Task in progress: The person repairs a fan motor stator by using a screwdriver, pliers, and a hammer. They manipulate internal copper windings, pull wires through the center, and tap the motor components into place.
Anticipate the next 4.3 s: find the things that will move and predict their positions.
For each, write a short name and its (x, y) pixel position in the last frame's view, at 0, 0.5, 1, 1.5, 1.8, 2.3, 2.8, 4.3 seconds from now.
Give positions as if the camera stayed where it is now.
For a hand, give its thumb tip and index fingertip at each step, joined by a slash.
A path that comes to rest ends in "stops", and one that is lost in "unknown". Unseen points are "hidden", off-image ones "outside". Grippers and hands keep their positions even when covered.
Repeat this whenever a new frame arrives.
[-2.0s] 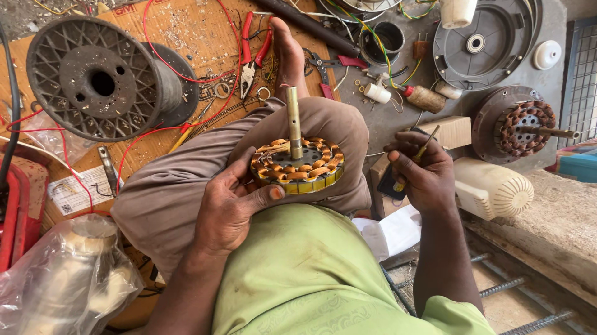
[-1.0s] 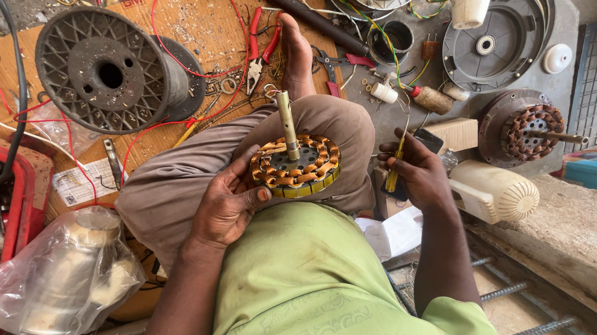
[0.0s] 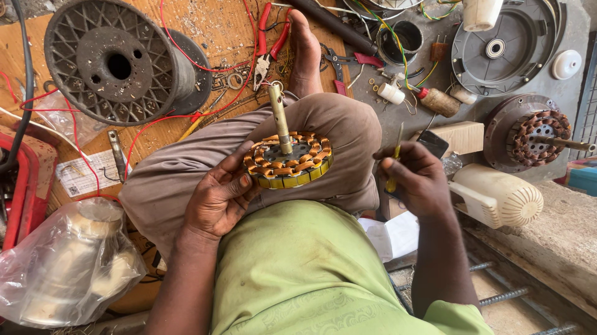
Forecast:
copper-wound stator with yellow rim: (287, 158) (281, 156) (275, 157) (265, 156) (261, 157) (261, 157) (270, 158) (265, 152)
small yellow screwdriver: (396, 156) (371, 163) (349, 167) (340, 171) (337, 174) (339, 175) (349, 169) (343, 175)
left hand: (246, 178)/(251, 145) (235, 173)/(240, 149) (229, 173)/(234, 155) (235, 184)/(233, 144) (258, 177)/(238, 142) (261, 186)/(248, 143) (280, 185)/(246, 144) (274, 176)/(242, 134)
right hand: (390, 163)/(388, 151) (339, 168)/(334, 149) (322, 173)/(317, 149) (313, 176)/(307, 154) (310, 179)/(303, 156) (311, 181)/(304, 157) (322, 174)/(315, 154) (316, 181)/(310, 157)

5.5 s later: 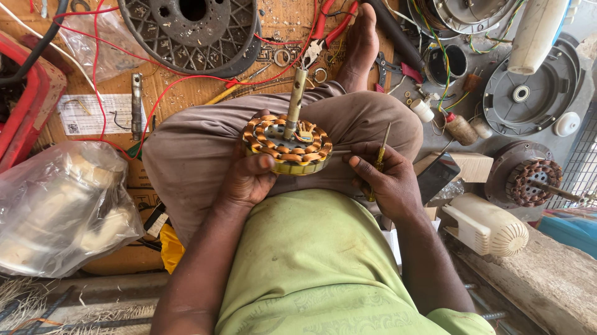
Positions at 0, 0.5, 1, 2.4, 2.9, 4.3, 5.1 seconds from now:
copper-wound stator with yellow rim: (287, 143) (273, 144) (269, 145) (264, 147) (257, 141) (272, 127) (268, 131)
small yellow screwdriver: (380, 160) (381, 158) (382, 157) (361, 164) (318, 181) hidden (322, 174)
left hand: (269, 160)/(270, 114) (227, 151)/(262, 120) (210, 144)/(272, 117) (197, 135)/(288, 120) (196, 128)/(275, 118) (216, 142)/(266, 100) (215, 137)/(266, 104)
right hand: (354, 160)/(353, 154) (357, 157)/(356, 152) (358, 156)/(357, 149) (346, 172)/(343, 153) (305, 181)/(306, 130) (278, 148)/(283, 113) (318, 162)/(331, 108)

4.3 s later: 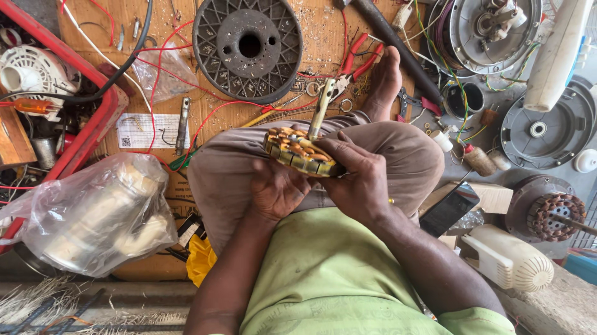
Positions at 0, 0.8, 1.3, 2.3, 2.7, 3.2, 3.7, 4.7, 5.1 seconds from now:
copper-wound stator with yellow rim: (304, 151) (299, 155) (300, 156) (293, 151) (306, 148) (295, 153) (293, 157) (304, 152) (302, 156)
left hand: (254, 162)/(298, 127) (252, 157)/(298, 130) (252, 155)/(300, 130) (243, 141)/(305, 136) (259, 155)/(298, 131) (248, 147)/(297, 134) (241, 144)/(305, 136) (268, 149)/(303, 137) (263, 149)/(303, 135)
right hand: (309, 170)/(316, 139) (343, 185)/(357, 136) (374, 166)/(383, 165) (318, 178)/(317, 143) (321, 171)/(322, 141) (340, 192)/(352, 130) (330, 196)/(335, 137) (311, 173)/(317, 143) (328, 194)/(331, 139)

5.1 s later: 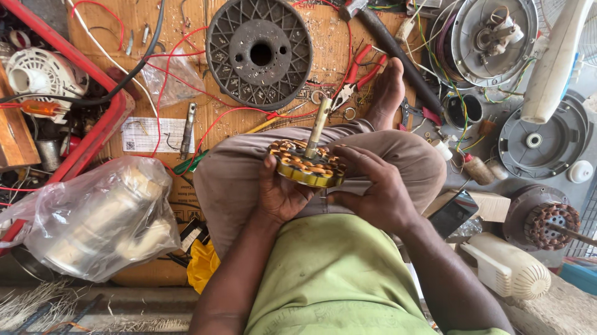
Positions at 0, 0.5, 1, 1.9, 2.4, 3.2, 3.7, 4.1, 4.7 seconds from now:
copper-wound stator with yellow rim: (306, 163) (301, 164) (291, 161) (309, 158) (297, 158) (303, 160) (297, 164) (293, 161) (313, 150)
left hand: (267, 156)/(306, 143) (251, 153)/(311, 144) (239, 148)/(309, 144) (275, 154)/(307, 142) (254, 150)/(302, 136) (258, 150)/(308, 141) (247, 148)/(308, 142) (244, 147)/(307, 142) (265, 140)/(318, 161)
right hand: (331, 201)/(336, 148) (337, 201)/(342, 151) (321, 200)/(325, 146) (316, 179)/(321, 150) (338, 198)/(346, 147) (323, 200)/(327, 147) (321, 200)/(324, 150) (317, 193)/(317, 146) (333, 174)/(329, 137)

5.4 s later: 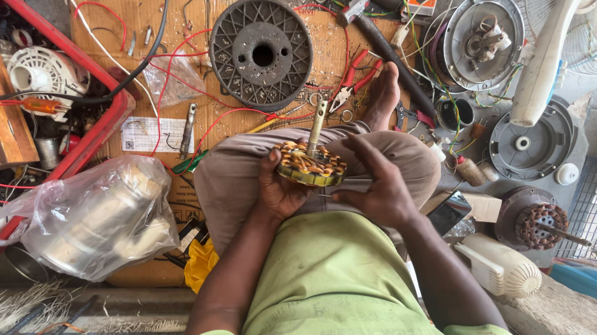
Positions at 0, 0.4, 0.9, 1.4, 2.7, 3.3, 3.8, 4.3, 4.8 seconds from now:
copper-wound stator with yellow rim: (309, 164) (304, 165) (302, 168) (297, 164) (306, 159) (303, 158) (308, 148) (309, 155) (309, 157)
left hand: (273, 152)/(305, 141) (263, 149)/(305, 140) (257, 150)/(305, 146) (251, 145)/(313, 144) (266, 150)/(305, 140) (255, 147)/(312, 141) (256, 141)/(315, 150) (273, 154)/(307, 146) (272, 153)/(312, 141)
right hand: (337, 199)/(351, 139) (344, 195)/(357, 142) (335, 201)/(342, 146) (319, 193)/(321, 148) (352, 196)/(363, 143) (335, 196)/(341, 145) (328, 169)/(329, 143) (322, 172)/(325, 148) (349, 192)/(369, 137)

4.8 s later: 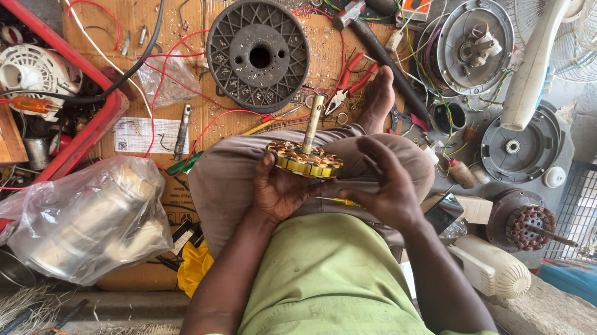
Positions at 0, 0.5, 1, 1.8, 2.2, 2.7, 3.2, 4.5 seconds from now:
copper-wound stator with yellow rim: (304, 159) (304, 159) (305, 164) (306, 166) (302, 168) (296, 164) (287, 166) (280, 165)
left hand: (267, 155)/(307, 143) (268, 157)/(306, 142) (271, 164)/(305, 146) (275, 170)/(304, 143) (265, 168)/(305, 143) (250, 153)/(308, 143) (238, 148)/(318, 149) (238, 147)/(317, 154)
right hand: (344, 194)/(364, 140) (377, 182)/(385, 183) (372, 191)/(386, 189) (376, 173)/(378, 167) (375, 159)/(371, 151) (372, 162)/(367, 154) stops

